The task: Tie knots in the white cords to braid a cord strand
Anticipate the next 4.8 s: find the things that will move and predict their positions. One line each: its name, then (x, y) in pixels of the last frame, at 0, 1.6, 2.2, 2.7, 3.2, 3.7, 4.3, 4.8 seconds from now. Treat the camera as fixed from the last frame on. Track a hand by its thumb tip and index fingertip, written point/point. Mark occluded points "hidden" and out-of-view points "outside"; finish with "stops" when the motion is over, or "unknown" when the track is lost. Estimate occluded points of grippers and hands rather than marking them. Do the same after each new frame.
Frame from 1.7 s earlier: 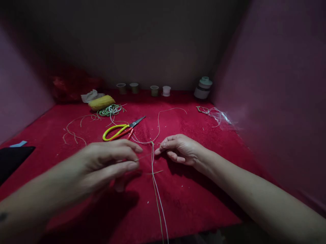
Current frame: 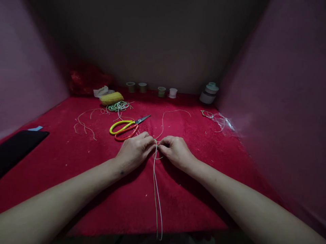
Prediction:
left hand: (156, 145)/(155, 146) (152, 145)/(148, 154) (160, 151)/(158, 156) (159, 149)/(157, 154) (159, 151)/(158, 155) (161, 151)/(158, 156) (158, 154)/(162, 147) (156, 163)/(150, 174)
right hand: (160, 147)/(158, 150) (201, 114)/(204, 103) (161, 144)/(158, 146) (158, 143)/(158, 147) (160, 142)/(159, 147) (160, 141)/(159, 146) (157, 144)/(160, 148) (165, 140)/(165, 143)

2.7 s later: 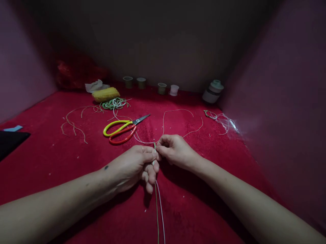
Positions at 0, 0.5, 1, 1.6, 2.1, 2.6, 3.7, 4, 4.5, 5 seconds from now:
left hand: (161, 155)/(159, 161) (160, 157)/(159, 163) (162, 158)/(159, 164) (159, 162)/(164, 153) (158, 174)/(151, 188) (125, 134)/(124, 139) unknown
right hand: (158, 148)/(159, 152) (161, 146)/(160, 151) (161, 145)/(159, 150) (158, 150)/(161, 154) (167, 145)/(168, 149) (165, 146)/(166, 149) (165, 145)/(164, 147) (165, 146)/(161, 145) (158, 149)/(157, 144) (162, 143)/(164, 144)

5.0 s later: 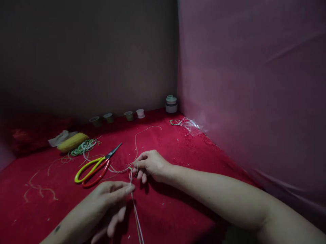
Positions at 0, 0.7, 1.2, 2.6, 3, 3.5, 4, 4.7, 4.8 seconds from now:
left hand: (137, 185)/(140, 201) (136, 192)/(134, 206) (124, 177)/(124, 181) (132, 174)/(131, 183) (131, 175)/(130, 183) (131, 174)/(130, 184) (133, 177)/(132, 193) stops
right hand: (135, 166)/(135, 166) (159, 139)/(158, 138) (147, 155)/(143, 150) (135, 171)/(136, 174) (139, 168)/(138, 172) (138, 168)/(136, 172) (139, 173)/(136, 176) stops

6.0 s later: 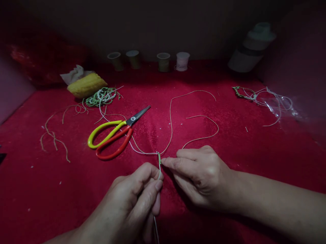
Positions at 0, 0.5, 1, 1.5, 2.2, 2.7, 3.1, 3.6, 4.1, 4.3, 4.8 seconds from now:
white and green knotted cord strand: (159, 161) (160, 161) (160, 161) (160, 161) (159, 161) (160, 161) (159, 161) (160, 161) (161, 161) (162, 164) (160, 168)
left hand: (165, 181)/(159, 203) (164, 180)/(159, 201) (166, 179)/(160, 202) (165, 179)/(160, 200) (165, 180)/(159, 202) (166, 180)/(160, 201) (165, 181)/(159, 201) (164, 180)/(159, 203) (167, 179)/(160, 200) (169, 181)/(162, 197) (169, 184)/(162, 201)
right hand: (175, 173)/(165, 170) (175, 171)/(165, 168) (174, 171)/(165, 168) (174, 170)/(164, 166) (174, 170)/(162, 163) (174, 167)/(164, 163) (174, 168)/(166, 166) (175, 166)/(170, 168) (173, 160)/(168, 162) (173, 156)/(169, 160) (173, 161)/(170, 162)

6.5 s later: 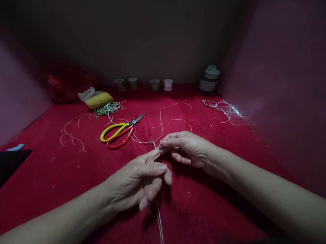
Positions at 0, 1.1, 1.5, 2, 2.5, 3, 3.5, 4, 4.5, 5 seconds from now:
left hand: (168, 166)/(175, 152) (138, 145)/(133, 151) (149, 148)/(149, 150) (156, 151)/(153, 152) (156, 151)/(158, 151) (157, 149)/(158, 149) (159, 168)/(164, 173) (159, 170)/(161, 185) (158, 174)/(155, 187) (158, 153)/(161, 164)
right hand: (162, 143)/(163, 146) (167, 151)/(158, 154) (161, 151)/(155, 152) (158, 153)/(150, 153) (159, 151)/(153, 151) (158, 150)/(153, 153) (164, 145)/(161, 148) (183, 120)/(184, 120) (197, 110)/(198, 107) (160, 150)/(154, 146)

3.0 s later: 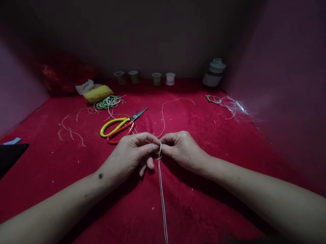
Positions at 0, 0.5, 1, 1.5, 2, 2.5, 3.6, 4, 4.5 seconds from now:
white and green knotted cord strand: (161, 147) (164, 142) (162, 143) (158, 145) (155, 143) (156, 143) (157, 143) stops
left hand: (160, 145)/(161, 145) (163, 165)/(168, 169) (162, 166)/(165, 182) (161, 171)/(158, 183) (161, 149)/(164, 160) (162, 151)/(159, 164) (163, 151)/(160, 158) (160, 150)/(162, 154) (163, 158)/(168, 147)
right hand: (161, 146)/(156, 149) (167, 141)/(164, 144) (186, 115)/(188, 115) (201, 105)/(202, 102) (163, 146)/(156, 142) (167, 138)/(166, 141) (164, 140)/(162, 144) (164, 143)/(164, 147) (162, 141)/(162, 146)

